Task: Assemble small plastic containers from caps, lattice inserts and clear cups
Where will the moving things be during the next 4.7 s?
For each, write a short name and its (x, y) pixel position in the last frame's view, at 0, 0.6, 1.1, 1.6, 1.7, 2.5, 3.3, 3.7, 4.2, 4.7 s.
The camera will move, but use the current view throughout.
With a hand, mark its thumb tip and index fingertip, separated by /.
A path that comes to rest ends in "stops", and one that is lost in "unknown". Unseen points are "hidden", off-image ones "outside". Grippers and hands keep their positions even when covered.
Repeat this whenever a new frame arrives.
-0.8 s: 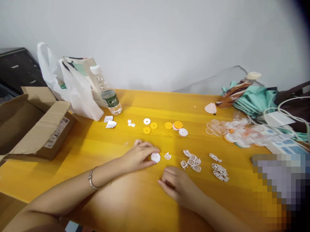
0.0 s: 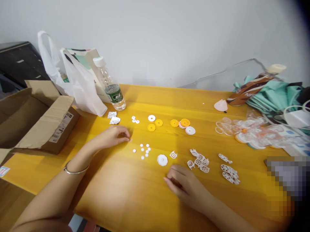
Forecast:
left hand: (128, 139)/(128, 139) (130, 139)/(129, 140) (158, 160)/(159, 158) (160, 162)/(163, 159) (160, 163)/(164, 159) (157, 166)/(163, 162) (157, 166)/(163, 163) (156, 166)/(163, 163) (157, 167)/(163, 164) (150, 144)/(152, 143)
right hand: (168, 177)/(172, 185) (168, 177)/(171, 184) (169, 172)/(164, 164) (167, 173)/(161, 165) (167, 174)/(161, 166) (172, 171)/(167, 167) (171, 170)/(167, 165) (172, 170)/(166, 166) (171, 170)/(166, 167) (170, 169)/(167, 164)

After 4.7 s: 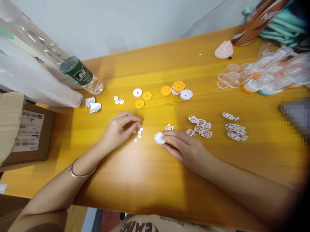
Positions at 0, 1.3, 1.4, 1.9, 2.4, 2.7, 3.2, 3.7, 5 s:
white round cap: (159, 138) (161, 141) (161, 141) (161, 142) (161, 141) (160, 140) (160, 141) (160, 142) (160, 145)
left hand: (139, 125)/(142, 122) (151, 144)/(156, 141) (152, 144)/(156, 142) (153, 145)/(157, 142) (130, 125)/(135, 124) (130, 126)/(134, 128) (135, 127)/(137, 126) (152, 154)/(160, 151) (150, 149)/(155, 147)

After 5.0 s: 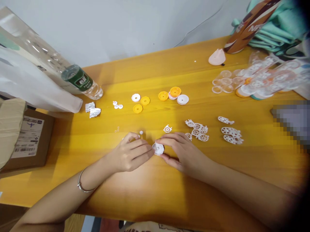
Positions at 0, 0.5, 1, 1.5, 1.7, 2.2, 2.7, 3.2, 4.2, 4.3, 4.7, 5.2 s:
orange round cap: (163, 96) (163, 96) (163, 96) (163, 96) (163, 96) (163, 96) (146, 134) (146, 146) (154, 149) (155, 150) (156, 151) (157, 153)
left hand: (148, 153)/(153, 151) (150, 153)/(155, 147) (151, 157)/(154, 153) (150, 157)/(155, 151) (147, 152)/(152, 148) (164, 102)/(167, 89) (142, 140)/(148, 127) (142, 145)/(148, 138) (151, 157)/(154, 141) (153, 158)/(155, 142) (156, 160)/(157, 144) (157, 162)/(159, 145)
right hand: (163, 151)/(157, 144) (163, 151)/(159, 144) (163, 152)/(158, 146) (164, 158)/(158, 152) (165, 155)/(162, 147) (166, 153)/(164, 141) (166, 157)/(163, 142) (165, 155)/(164, 141) (165, 157)/(161, 145) (165, 157)/(161, 146) (164, 158)/(160, 150) (164, 156)/(160, 150)

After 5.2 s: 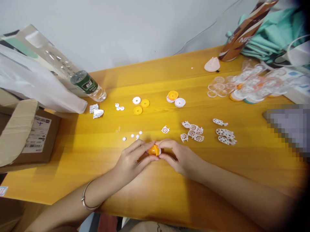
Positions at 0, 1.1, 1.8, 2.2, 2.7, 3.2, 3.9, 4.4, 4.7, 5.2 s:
long white lattice insert: (220, 122) (220, 122) (208, 109) (168, 139) (164, 141) (164, 141) (166, 140) (166, 139) (167, 139) (167, 136)
small white lattice insert: (165, 130) (165, 130) (165, 130) (165, 128) (159, 136) (161, 139) (166, 137) (166, 138) (166, 138) hidden
left hand: (155, 159)/(156, 143) (154, 154)/(158, 138) (157, 131)/(160, 129) (164, 131)/(165, 130) (157, 139)/(161, 135) (162, 144)/(168, 143) (166, 140)/(173, 135) (165, 141)/(168, 140) (169, 141)/(170, 136) (168, 139)/(172, 137)
right hand: (162, 155)/(158, 148) (213, 107)/(215, 105) (209, 108)/(208, 106) (170, 142)/(166, 135) (169, 143)/(167, 138) (169, 144)/(169, 138) (170, 142)/(170, 141) (171, 142)/(172, 139) (172, 140)/(172, 139) (174, 139)/(173, 136)

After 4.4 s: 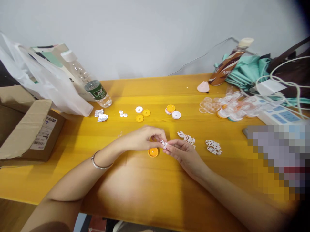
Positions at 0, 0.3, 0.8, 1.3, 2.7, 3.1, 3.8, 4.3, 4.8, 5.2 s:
long white lattice insert: (164, 144) (165, 144) (165, 141) (158, 158) (165, 143) (163, 146) (163, 147) (155, 145) (152, 150) (156, 153)
small white lattice insert: (178, 145) (178, 145) (178, 145) (178, 145) (155, 138) (160, 146) (160, 146) hidden hidden hidden
left hand: (163, 146)/(165, 146) (166, 146)/(167, 142) (165, 144)/(169, 143) (175, 134)/(181, 132) (153, 143)/(155, 137) (158, 150)/(165, 143) (161, 151)/(166, 145) (155, 148)/(156, 144) (153, 152)/(156, 152) (155, 152)/(158, 154)
right hand: (168, 147)/(169, 145) (169, 145)/(169, 145) (170, 144)/(170, 143) (162, 163)/(163, 157) (167, 149)/(166, 140) (165, 151)/(165, 142) (165, 151)/(168, 143) (160, 159)/(163, 144) (155, 157)/(154, 150) (155, 156)/(154, 152)

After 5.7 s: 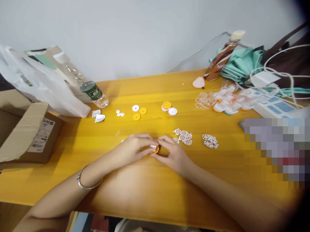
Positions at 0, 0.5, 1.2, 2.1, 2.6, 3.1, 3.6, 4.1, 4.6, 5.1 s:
orange round cap: (155, 150) (157, 161) (159, 170) (157, 160) (179, 151) (182, 156) (166, 160) (156, 170) (150, 178) (153, 178)
long white lattice insert: (153, 147) (156, 157) (155, 173) (152, 152) (176, 140) (178, 144) (163, 145) (153, 154) (150, 161) (153, 161)
clear plastic cup: hidden hidden hidden hidden hidden (209, 103) (145, 123) (146, 150) (149, 160) (152, 160)
left hand: (154, 150)/(159, 149) (154, 165)/(166, 155) (155, 177)/(160, 173) (154, 157)/(156, 152) (187, 114)/(187, 107) (211, 100)/(208, 95) (139, 123)/(141, 116) (144, 153)/(143, 141) (148, 164)/(147, 151) (153, 164)/(149, 153)
right hand: (154, 153)/(152, 148) (156, 165)/(151, 152) (159, 170)/(155, 158) (155, 165)/(153, 149) (173, 151)/(177, 135) (175, 156)/(179, 139) (163, 159)/(162, 145) (154, 170)/(156, 156) (149, 174)/(153, 159) (151, 175)/(160, 162)

